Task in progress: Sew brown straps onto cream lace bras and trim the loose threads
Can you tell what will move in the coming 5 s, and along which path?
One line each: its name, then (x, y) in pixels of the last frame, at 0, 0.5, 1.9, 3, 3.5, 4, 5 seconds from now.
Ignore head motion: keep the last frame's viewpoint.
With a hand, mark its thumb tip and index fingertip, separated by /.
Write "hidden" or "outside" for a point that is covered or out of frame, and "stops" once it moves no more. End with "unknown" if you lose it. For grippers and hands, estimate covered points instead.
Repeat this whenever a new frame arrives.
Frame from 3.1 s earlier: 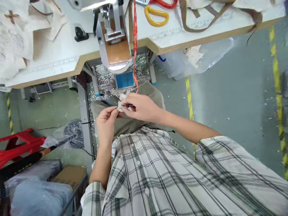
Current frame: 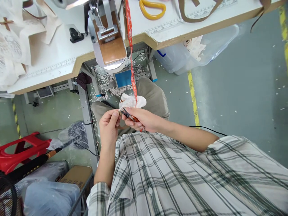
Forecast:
small thread snips on red ribbon: (129, 116) (130, 116) (135, 111) (133, 109) (134, 112) (131, 108) (134, 108)
left hand: (118, 111)/(120, 112) (119, 112)/(120, 111) (120, 115)/(123, 116) (125, 114)/(127, 116) (123, 113)/(125, 116) (126, 112)/(126, 116) (125, 115)/(125, 115)
right hand: (123, 107)/(124, 119) (124, 108)/(124, 119) (128, 114)/(132, 119) (130, 115)/(135, 115) (130, 114)/(131, 114) (132, 110)/(133, 111) (129, 115)/(127, 114)

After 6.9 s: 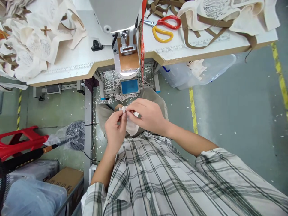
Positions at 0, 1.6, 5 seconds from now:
cream lace bra with brown straps: (131, 123) (141, 126) (137, 65)
left hand: (126, 114)/(128, 113) (147, 108)/(140, 113) (133, 75)/(132, 51)

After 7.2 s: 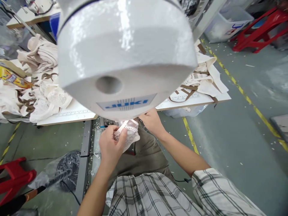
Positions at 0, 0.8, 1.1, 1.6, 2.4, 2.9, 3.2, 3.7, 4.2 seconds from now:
cream lace bra with brown straps: (127, 132) (125, 152) (126, 154) (129, 172) (130, 166) (119, 172) (110, 178) (110, 176) (112, 177)
left hand: (124, 130)/(119, 133) (130, 157)/(120, 166) (128, 154)/(121, 162) (130, 162)/(129, 160) (124, 158)/(124, 160) (105, 171)/(104, 177) (87, 186)/(90, 189) (69, 199)/(75, 199) (74, 180)/(74, 186)
right hand: (132, 109)/(135, 112) (145, 187)/(142, 194) (143, 185)/(141, 192) (129, 160)/(127, 156) (127, 158)/(129, 159) (123, 143)/(124, 142) (111, 152)/(116, 151) (117, 147)/(114, 146) (123, 153)/(117, 148)

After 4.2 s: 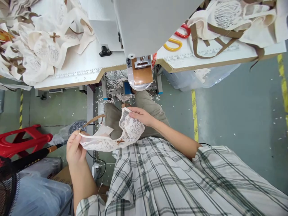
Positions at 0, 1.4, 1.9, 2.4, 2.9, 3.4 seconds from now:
cream lace bra with brown straps: (118, 134) (135, 128) (144, 125) (140, 126) (138, 125) (141, 124)
left hand: (80, 135)/(82, 141) (74, 141)/(79, 140) (108, 133)/(109, 135) (109, 134)/(108, 136) (111, 127)/(108, 130) (105, 121)/(99, 127)
right hand: (128, 114)/(122, 111) (167, 127)/(167, 130) (175, 122)/(175, 123) (175, 118)/(172, 119) (175, 115)/(173, 117) (189, 114)/(192, 114)

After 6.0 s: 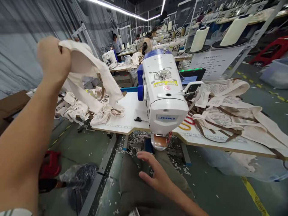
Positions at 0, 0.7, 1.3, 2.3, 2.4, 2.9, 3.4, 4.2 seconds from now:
cream lace bra with brown straps: hidden (123, 152) (149, 176) (162, 172) (162, 172) (160, 172) (159, 172) (156, 171)
right hand: (140, 171)/(138, 158) (155, 156)/(149, 155) (193, 180)/(192, 175) (177, 177)/(176, 179) (178, 178)/(177, 180) (176, 180)/(175, 183) (175, 180)/(174, 183) (167, 172)/(166, 172)

